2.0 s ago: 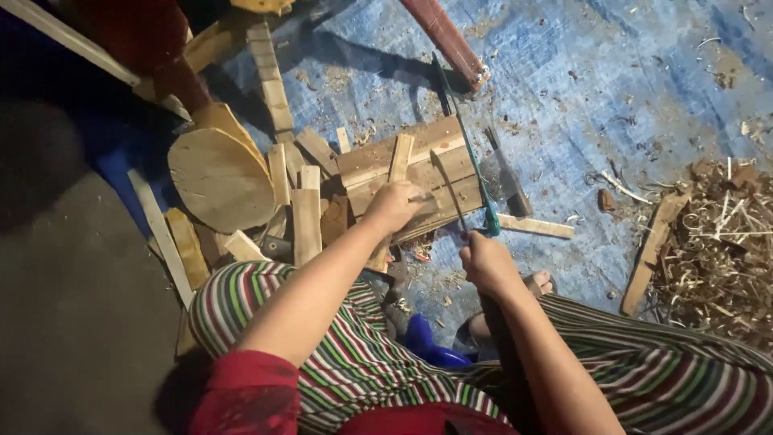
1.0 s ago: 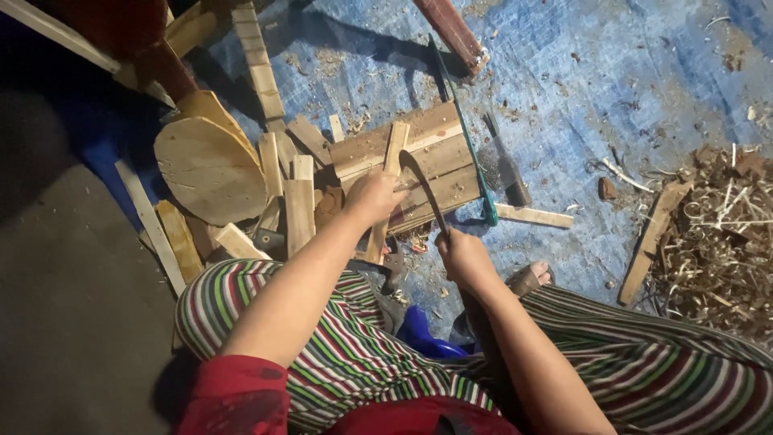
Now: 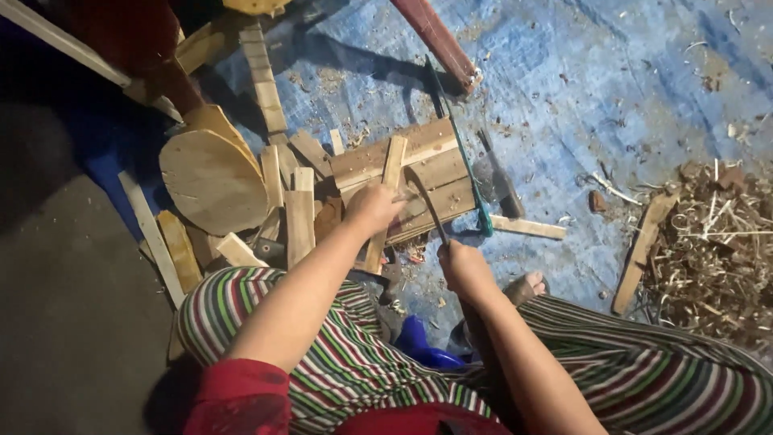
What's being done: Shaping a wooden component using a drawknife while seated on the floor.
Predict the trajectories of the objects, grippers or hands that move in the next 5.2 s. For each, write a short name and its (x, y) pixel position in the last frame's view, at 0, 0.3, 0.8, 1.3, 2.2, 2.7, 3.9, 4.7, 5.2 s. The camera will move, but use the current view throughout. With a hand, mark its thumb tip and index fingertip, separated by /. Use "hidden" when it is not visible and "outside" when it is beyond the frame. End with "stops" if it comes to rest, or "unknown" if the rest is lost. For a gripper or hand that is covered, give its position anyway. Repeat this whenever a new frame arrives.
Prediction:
long-handled hooked knife: (446, 243) (450, 245) (452, 247) (458, 246) (490, 237) (489, 252) (453, 240) (447, 239) (442, 248)
flat tapered wooden workpiece: (407, 207) (405, 197) (406, 195) (392, 202) (433, 241) (437, 227) (413, 211) stops
left hand: (404, 205)/(394, 206) (406, 203)/(397, 202) (406, 201)/(396, 203) (379, 143)/(391, 181) (422, 234)/(429, 225) (432, 239)/(431, 222) (409, 219)/(413, 212) (405, 220)/(398, 221) (405, 213)/(402, 213)
right hand: (444, 255)/(447, 260) (446, 253)/(451, 258) (451, 259)/(454, 262) (448, 261)/(456, 236) (478, 239)/(497, 207) (494, 229)/(467, 200) (443, 246)/(445, 192) (437, 245)/(441, 200) (426, 242)/(418, 234)

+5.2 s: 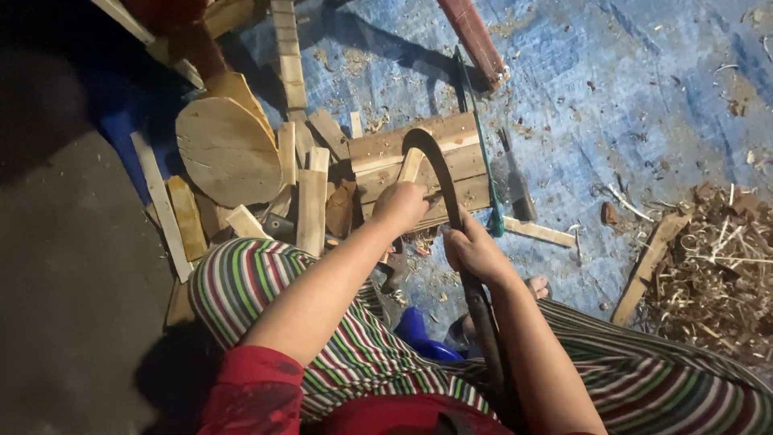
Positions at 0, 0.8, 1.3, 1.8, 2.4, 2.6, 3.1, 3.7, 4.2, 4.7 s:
long-handled hooked knife: (460, 239) (460, 233) (461, 239) (460, 234) (463, 233) (461, 236) (458, 242) (464, 250) (454, 254) (454, 254)
flat tapered wooden workpiece: (429, 199) (430, 202) (431, 203) (431, 200) (434, 199) (431, 200) (420, 193) (409, 200) (439, 216) (432, 199)
left hand: (423, 203)/(419, 203) (415, 207)/(416, 213) (419, 208)/(418, 212) (420, 209)/(419, 213) (424, 204)/(421, 210) (420, 206)/(421, 209) (420, 210)/(416, 212) (401, 190)/(392, 194) (429, 208)/(426, 179) (420, 198)/(421, 185)
right hand: (445, 232)/(437, 224) (451, 241)/(459, 198) (454, 247)/(464, 212) (453, 238)/(461, 199) (459, 234)/(465, 200) (450, 240)/(455, 207) (455, 244)/(460, 212) (451, 252)/(469, 220) (455, 224)/(454, 210) (535, 199)/(530, 200)

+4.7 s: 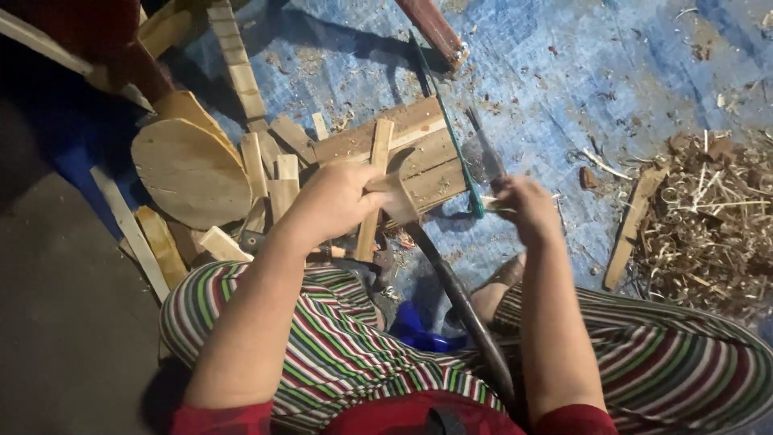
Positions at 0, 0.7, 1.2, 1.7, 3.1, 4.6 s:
long-handled hooked knife: (425, 245) (425, 245) (425, 245) (425, 245) (420, 220) (421, 221)
flat tapered wooden workpiece: (395, 197) (350, 184) (350, 181) (356, 172) (371, 153) (380, 156)
left hand: (382, 197)/(383, 184) (346, 193)/(342, 194) (348, 190)/(348, 186) (352, 185)/(345, 180) (351, 167)/(342, 146) (349, 160)/(352, 152)
right hand: (507, 179)/(503, 180) (547, 221)/(559, 209) (551, 208)/(549, 202) (674, 175)/(710, 169) (422, 193)/(411, 152) (406, 195)/(434, 149)

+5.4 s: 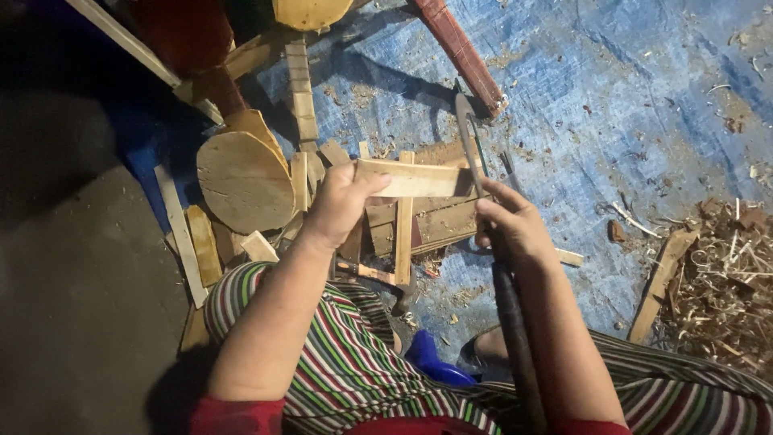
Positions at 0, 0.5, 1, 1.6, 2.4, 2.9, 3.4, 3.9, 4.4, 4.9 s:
long-handled hooked knife: (492, 230) (469, 245) (497, 230) (499, 233) (467, 250) (494, 232) (481, 240) (496, 239) (467, 261) (467, 258)
flat tapered wooden workpiece: (413, 180) (420, 180) (413, 180) (417, 182) (427, 175) (414, 174) (413, 176) (403, 183) (416, 203) (413, 226)
left hand: (387, 175)/(391, 172) (392, 177)/(394, 173) (384, 176)/(385, 170) (386, 181)/(392, 172) (408, 183)/(404, 190) (387, 181)/(388, 187) (438, 189)/(414, 165) (435, 193)/(404, 175) (416, 177)/(430, 190) (429, 210)/(429, 225)
right hand: (477, 203)/(483, 180) (456, 224)/(472, 182) (488, 202)/(483, 180) (485, 207)/(484, 181) (451, 228)/(496, 179) (489, 206)/(505, 176) (472, 218)/(482, 170) (481, 215)/(481, 178) (446, 244)/(477, 180) (446, 241)/(484, 185)

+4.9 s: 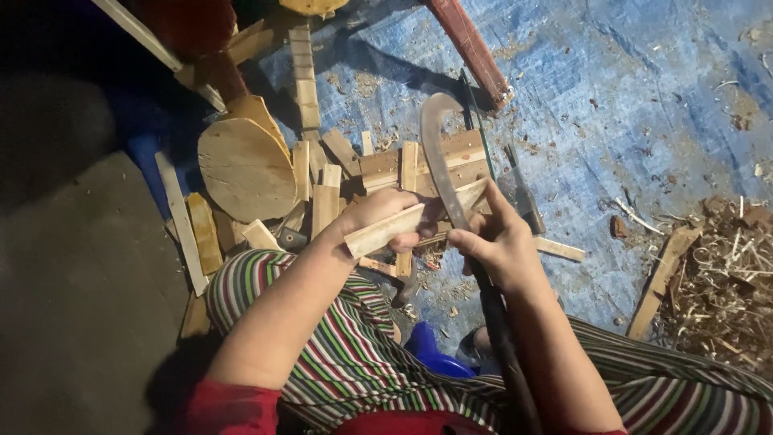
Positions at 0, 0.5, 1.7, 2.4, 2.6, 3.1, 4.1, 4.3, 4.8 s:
long-handled hooked knife: (470, 251) (463, 258) (499, 235) (463, 254) (463, 255) (462, 251) (478, 251) (468, 260) (496, 243)
flat tapered wooden workpiece: (415, 219) (417, 223) (406, 218) (417, 230) (415, 230) (402, 228) (396, 246) (397, 245) (399, 241)
left hand: (432, 203)/(432, 217) (422, 200)/(430, 203) (408, 201)/(423, 193) (424, 234)/(424, 234) (421, 242)/(420, 250) (411, 231)/(418, 233) (408, 244)/(446, 198) (413, 248)/(434, 233) (417, 240)/(445, 204)
right hand: (449, 234)/(488, 178) (436, 241)/(485, 173) (473, 214)/(479, 170) (449, 246)/(491, 179) (443, 246)/(479, 176) (447, 241)/(472, 181) (466, 230)/(461, 184) (451, 242)/(455, 180) (488, 215)/(479, 164)

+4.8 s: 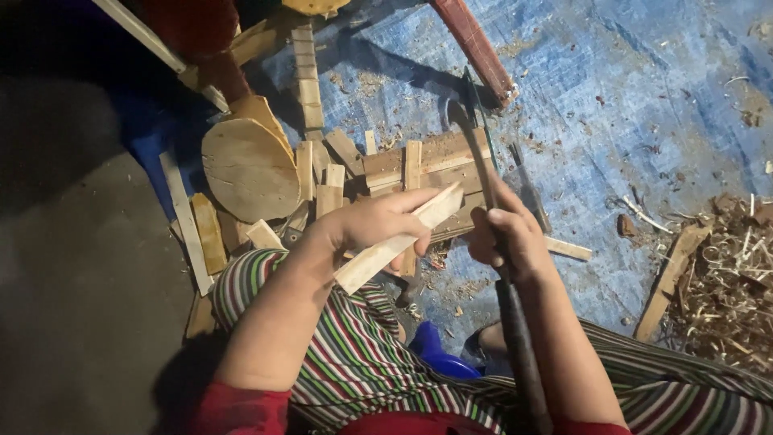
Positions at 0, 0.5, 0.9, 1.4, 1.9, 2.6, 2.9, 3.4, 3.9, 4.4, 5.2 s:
long-handled hooked knife: (498, 239) (506, 233) (480, 242) (466, 240) (455, 241) (442, 241) (442, 239) (477, 234) (452, 233) (487, 234) (509, 231)
flat tapered wooden workpiece: (400, 238) (427, 198) (432, 185) (421, 189) (426, 195) (426, 198) (427, 187) (419, 186) (433, 179) (422, 175) (418, 174)
left hand: (418, 237)/(446, 201) (431, 189)/(436, 184) (444, 192)/(431, 183) (424, 197)/(422, 187) (424, 173)/(413, 181) (397, 185)/(405, 190) (396, 174)/(400, 177) (393, 173)/(395, 175) (401, 168)/(402, 170) (393, 158)/(394, 159) (393, 163)/(390, 162)
right hand: (489, 212)/(480, 160) (494, 210)/(482, 175) (464, 236)/(452, 213) (453, 235)/(445, 228) (442, 238)/(443, 222) (436, 242)/(435, 224) (437, 237)/(435, 217) (467, 229)/(470, 209) (446, 232)/(445, 207) (471, 225)/(473, 202) (503, 191)/(496, 179)

